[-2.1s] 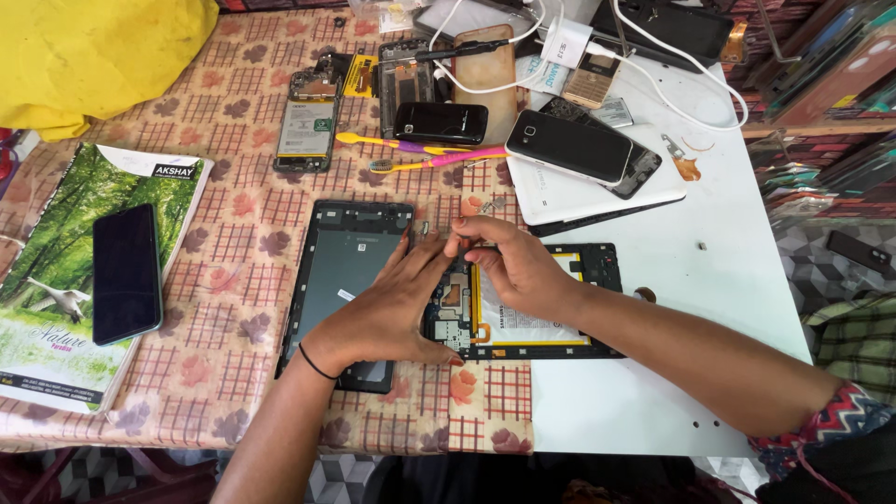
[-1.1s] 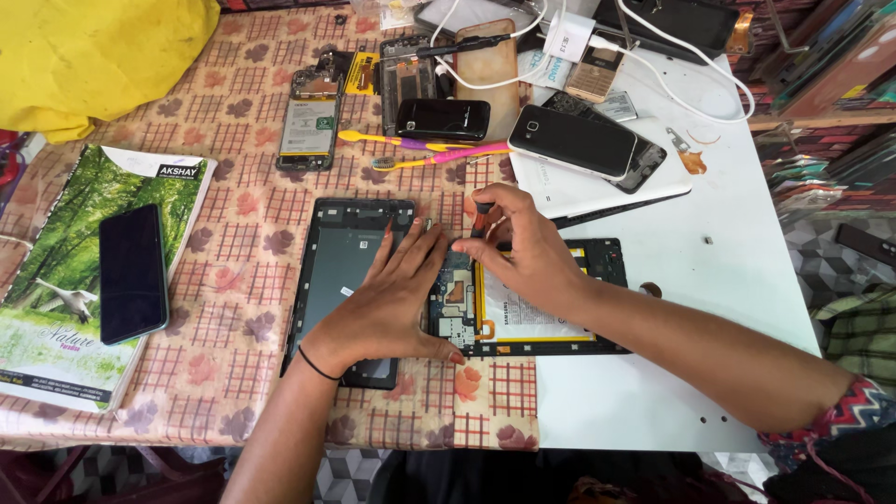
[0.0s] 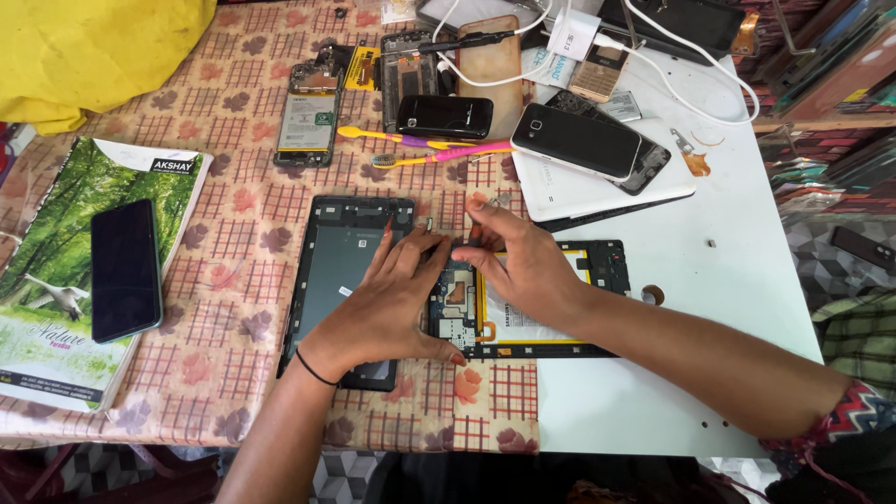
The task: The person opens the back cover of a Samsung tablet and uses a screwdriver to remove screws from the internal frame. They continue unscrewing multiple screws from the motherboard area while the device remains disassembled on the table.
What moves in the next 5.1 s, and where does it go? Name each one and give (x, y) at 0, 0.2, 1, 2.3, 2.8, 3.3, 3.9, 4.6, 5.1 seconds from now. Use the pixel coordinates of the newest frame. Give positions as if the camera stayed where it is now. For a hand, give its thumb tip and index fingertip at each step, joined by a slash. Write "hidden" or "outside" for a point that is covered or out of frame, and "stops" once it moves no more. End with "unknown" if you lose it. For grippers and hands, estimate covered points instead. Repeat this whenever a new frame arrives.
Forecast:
orange and black screwdriver: (475, 232) (471, 237) (470, 234) (480, 227) (483, 226) (488, 222) (487, 222) (486, 222) (494, 219)
left hand: (457, 369)/(451, 242) (457, 369)/(451, 243) (457, 371)/(449, 242) (458, 372)/(450, 238) (455, 371)/(453, 236) (458, 372)/(448, 238) (457, 373)/(445, 242) (457, 291)/(451, 235) (460, 273)/(463, 255)
right hand: (461, 258)/(473, 206) (469, 254)/(466, 215) (475, 256)/(468, 219) (481, 244)/(483, 194) (480, 249)/(484, 197) (490, 242)/(496, 188) (484, 244)/(490, 191) (486, 243)/(488, 194) (498, 236)/(506, 189)

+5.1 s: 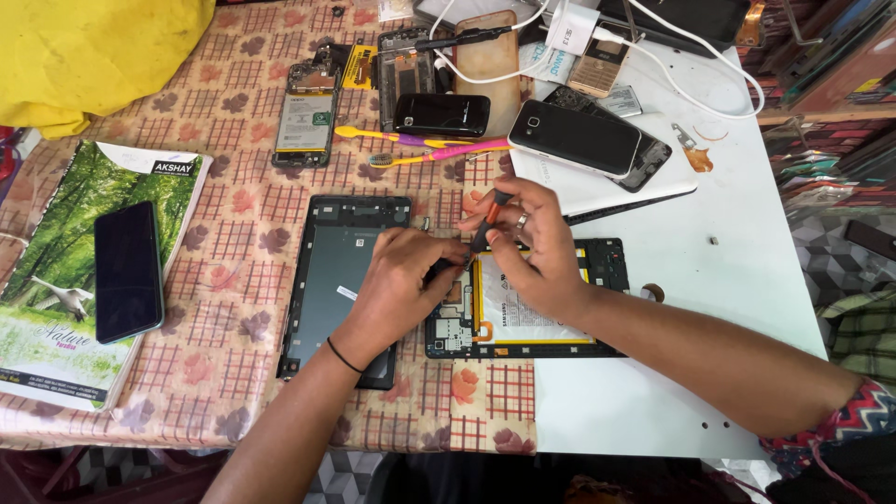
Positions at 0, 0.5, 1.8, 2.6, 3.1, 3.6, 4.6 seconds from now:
orange and black screwdriver: (489, 218) (517, 197) (494, 198) (474, 205) (467, 214) (463, 212) (461, 219)
left hand: (455, 273)/(458, 255) (466, 273)/(472, 247) (416, 286)/(411, 241) (446, 321)/(438, 225) (444, 322)/(440, 242) stops
right hand: (493, 236)/(500, 188) (523, 211)/(544, 159) (491, 217)/(519, 162) (472, 218)/(489, 168) (469, 230)/(481, 186) (456, 234)/(471, 186) (452, 243)/(467, 203)

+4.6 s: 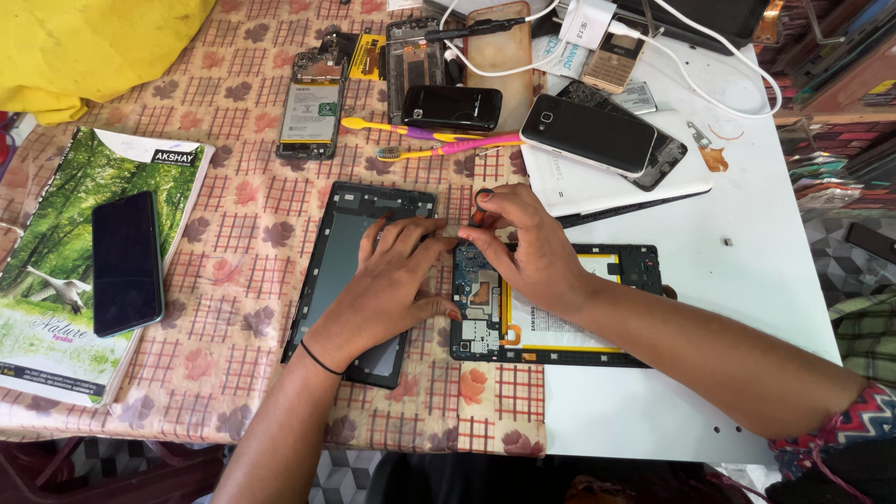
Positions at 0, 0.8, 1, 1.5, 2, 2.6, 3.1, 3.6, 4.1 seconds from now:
right hand: (466, 240)/(485, 199) (456, 247)/(469, 201) (458, 239)/(464, 199) (483, 218)/(485, 170) (461, 238)/(473, 178) (470, 230)/(464, 188) (461, 231)/(476, 174) (464, 242)/(478, 188) (468, 236)/(479, 186)

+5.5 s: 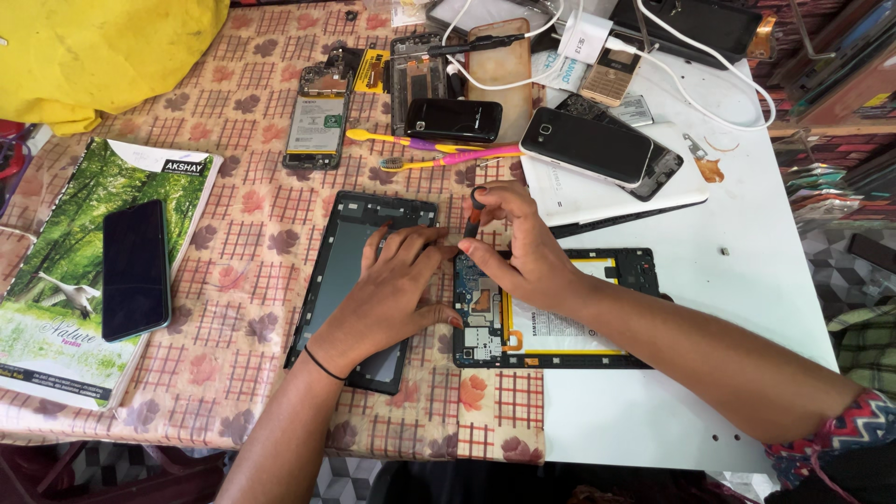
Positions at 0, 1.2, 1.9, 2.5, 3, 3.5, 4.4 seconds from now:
orange and black screwdriver: (473, 220) (476, 214) (501, 196) (499, 196) (497, 195) (498, 196) (514, 189)
left hand: (457, 327)/(451, 246) (458, 327)/(453, 245) (451, 266)/(466, 255) (420, 240)/(433, 231) (378, 243)/(392, 238) (377, 250)/(405, 222) (460, 368)/(458, 242)
right hand: (469, 247)/(483, 200) (479, 238)/(484, 189) (501, 216)/(528, 168) (500, 217)/(522, 168) (499, 215)/(521, 167) (498, 218)/(520, 170) (510, 194)/(555, 138)

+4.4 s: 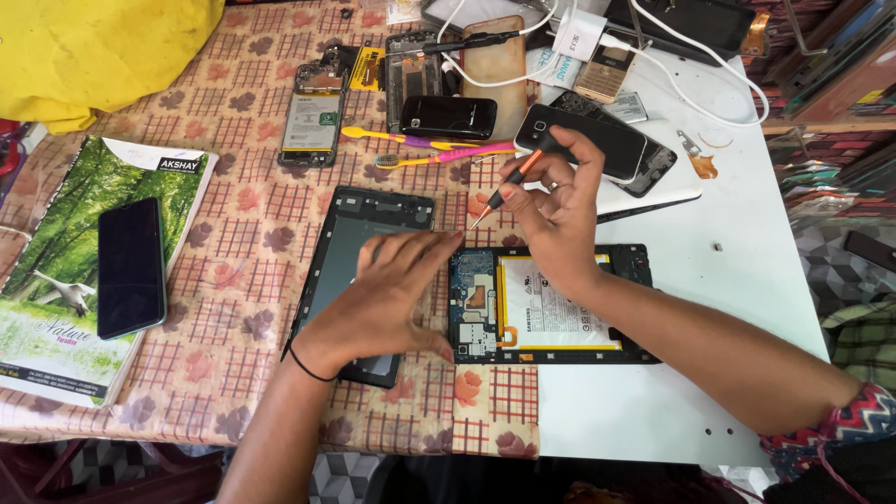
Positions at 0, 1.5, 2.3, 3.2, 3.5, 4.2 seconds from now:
orange and black screwdriver: (510, 183) (479, 229) (483, 222) (487, 217) (509, 191) (511, 192)
left hand: (456, 363)/(454, 237) (464, 366)/(455, 230) (464, 368)/(457, 233) (464, 363)/(455, 232) (448, 277)/(460, 241) (468, 277)/(469, 241)
right hand: (505, 189)/(550, 132) (474, 254)/(487, 201) (476, 244)/(492, 189) (479, 236)/(499, 180) (498, 208)/(536, 152) (497, 207)/(537, 150)

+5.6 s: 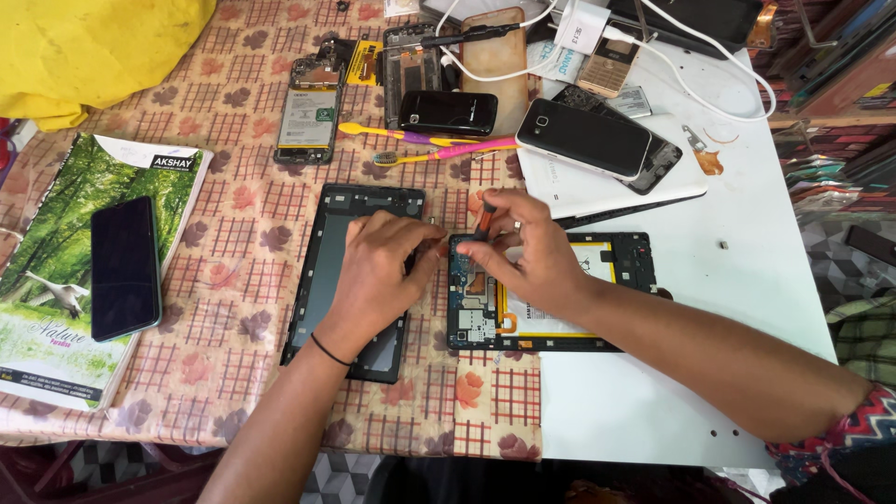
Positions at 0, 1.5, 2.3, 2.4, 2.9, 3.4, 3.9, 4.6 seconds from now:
orange and black screwdriver: (482, 225) (468, 241) (462, 253) (462, 252) (468, 243) stops
left hand: (439, 255)/(441, 237) (442, 309)/(447, 237) stops
right hand: (472, 254)/(494, 197) (457, 275)/(469, 217) (461, 279)/(462, 241) (456, 274)/(461, 236) (459, 266)/(467, 225) (471, 261)/(469, 224) (478, 257)/(472, 216) (479, 254)/(473, 216)

